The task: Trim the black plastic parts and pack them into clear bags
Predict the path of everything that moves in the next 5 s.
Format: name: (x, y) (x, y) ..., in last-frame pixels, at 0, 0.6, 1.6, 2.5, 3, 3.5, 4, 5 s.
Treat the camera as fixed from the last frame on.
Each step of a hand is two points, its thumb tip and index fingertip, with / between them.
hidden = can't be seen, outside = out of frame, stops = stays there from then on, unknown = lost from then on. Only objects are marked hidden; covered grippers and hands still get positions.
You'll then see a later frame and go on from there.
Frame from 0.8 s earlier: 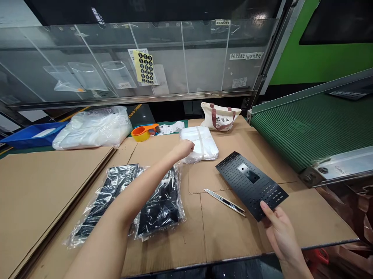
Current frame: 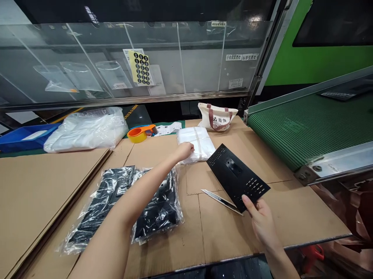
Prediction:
black plastic panel: (237, 177) (212, 166) (219, 196) (195, 183) (215, 173) (185, 181) (196, 186) (97, 205)
clear plastic bag: hidden (190, 147) (194, 162) (195, 182) (218, 178) (189, 184) (200, 190) (97, 205)
left hand: (197, 151)/(194, 150) (195, 142)/(193, 142) (194, 164)/(192, 164) (228, 199)/(216, 200) (223, 247)/(211, 253) (197, 228)/(186, 195) (211, 274)/(218, 254) (82, 194)/(85, 188)
right hand: (243, 195)/(240, 189) (218, 181)/(215, 185) (232, 214)/(228, 213) (211, 215)/(212, 213) (219, 207)/(216, 191) (215, 212)/(198, 202) (224, 207)/(212, 199) (195, 219)/(188, 217)

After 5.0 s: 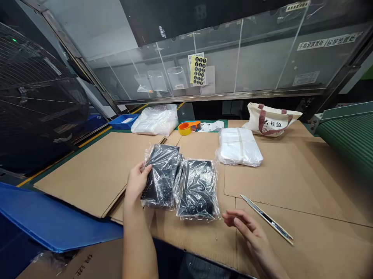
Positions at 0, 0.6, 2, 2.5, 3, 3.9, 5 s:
black plastic panel: (161, 174) (164, 175) hidden hidden (169, 173) stops
clear plastic bag: (161, 174) (163, 175) hidden hidden (169, 172) stops
black plastic panel: hidden hidden hidden hidden (304, 170) (255, 210) (257, 211)
left hand: (152, 164)/(152, 160) (171, 172)/(163, 161) unknown

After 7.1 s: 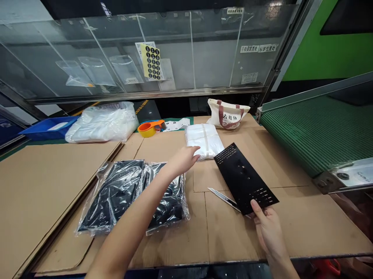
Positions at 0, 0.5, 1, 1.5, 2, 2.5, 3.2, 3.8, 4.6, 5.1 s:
black plastic panel: (245, 178) (252, 182) (237, 169) (234, 168) (226, 162) (216, 163) (224, 163) (228, 191) (219, 195) (222, 178)
clear plastic bag: hidden hidden hidden hidden (198, 146) (198, 146) (200, 139) (204, 152) (188, 172) (217, 168)
left hand: (198, 156)/(199, 150) (197, 153)/(194, 152) (200, 150)/(197, 148) (197, 150)/(195, 149) (202, 148)/(200, 148) (202, 148)/(199, 148) (196, 136)/(194, 136) (203, 160)/(204, 163) (206, 177)/(212, 175) (218, 195)/(222, 190)
right hand: (252, 199)/(248, 196) (259, 202)/(255, 196) (242, 189)/(239, 187) (240, 187)/(236, 183) (232, 180)/(228, 176) (224, 181)/(221, 186) (230, 182)/(226, 184) (235, 212)/(234, 211) (234, 214)/(230, 209) (228, 209)/(225, 209)

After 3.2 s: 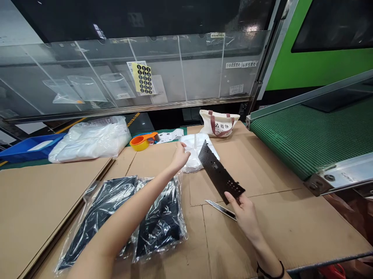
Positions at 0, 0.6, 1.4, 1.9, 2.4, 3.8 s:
black plastic panel: (220, 173) (226, 203) (217, 207) (219, 190) (212, 189) (150, 212)
clear plastic bag: (195, 150) (200, 164) (185, 186) (214, 179) (211, 189) (152, 214)
left hand: (191, 147)/(189, 147) (199, 172)/(200, 175) (203, 191)/(208, 188) (216, 209)/(220, 203) (232, 230)/(235, 227) (132, 271)/outside
right hand: (227, 192)/(224, 194) (235, 225)/(234, 224) (234, 228)/(229, 222) (228, 223)/(225, 223) (225, 224)/(228, 229) (145, 264)/(137, 255)

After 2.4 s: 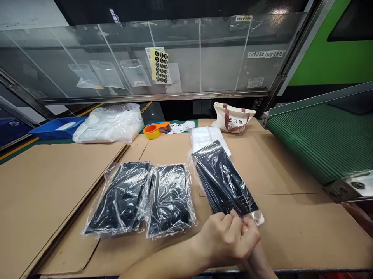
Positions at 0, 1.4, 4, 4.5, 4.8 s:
black plastic panel: (224, 181) (162, 196) (166, 194) stops
clear plastic bag: (224, 181) (165, 197) stops
black plastic panel: hidden hidden (234, 208) (205, 243) (203, 257)
utility knife: (235, 203) (235, 203) hidden (231, 204) (241, 224)
left hand: (244, 222)/(247, 220) (149, 243)/(159, 255) unknown
right hand: (236, 216)/(237, 221) (158, 239)/(151, 231) (259, 222)/(247, 214) (233, 207)/(231, 204) (239, 225)/(227, 217)

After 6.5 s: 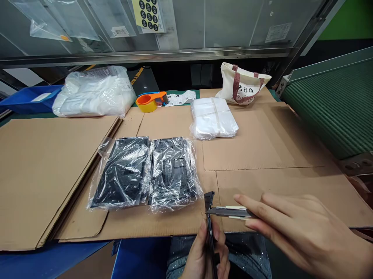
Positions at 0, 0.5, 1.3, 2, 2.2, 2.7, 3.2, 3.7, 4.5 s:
black plastic panel: (210, 232) (211, 233) (210, 233) (216, 225) (227, 215) (228, 195) (241, 193) (244, 190) (235, 194)
utility knife: (233, 212) (233, 211) (234, 216) (243, 170) (239, 172) hidden hidden hidden hidden
left hand: (203, 220)/(216, 239) (203, 219)/(215, 240) (201, 221)/(214, 241) (189, 207)/(195, 202) (189, 209)/(194, 195) (207, 208)/(207, 194) (184, 199)/(200, 192) (180, 195)/(205, 192) (186, 187)/(179, 170)
right hand: (255, 223)/(237, 200) (255, 224)/(238, 201) (256, 224)/(239, 202) (245, 175)/(238, 168) (240, 173)/(235, 168) (268, 181)/(255, 182) (286, 175)/(268, 187) (293, 172)/(268, 182) (297, 190)/(257, 188)

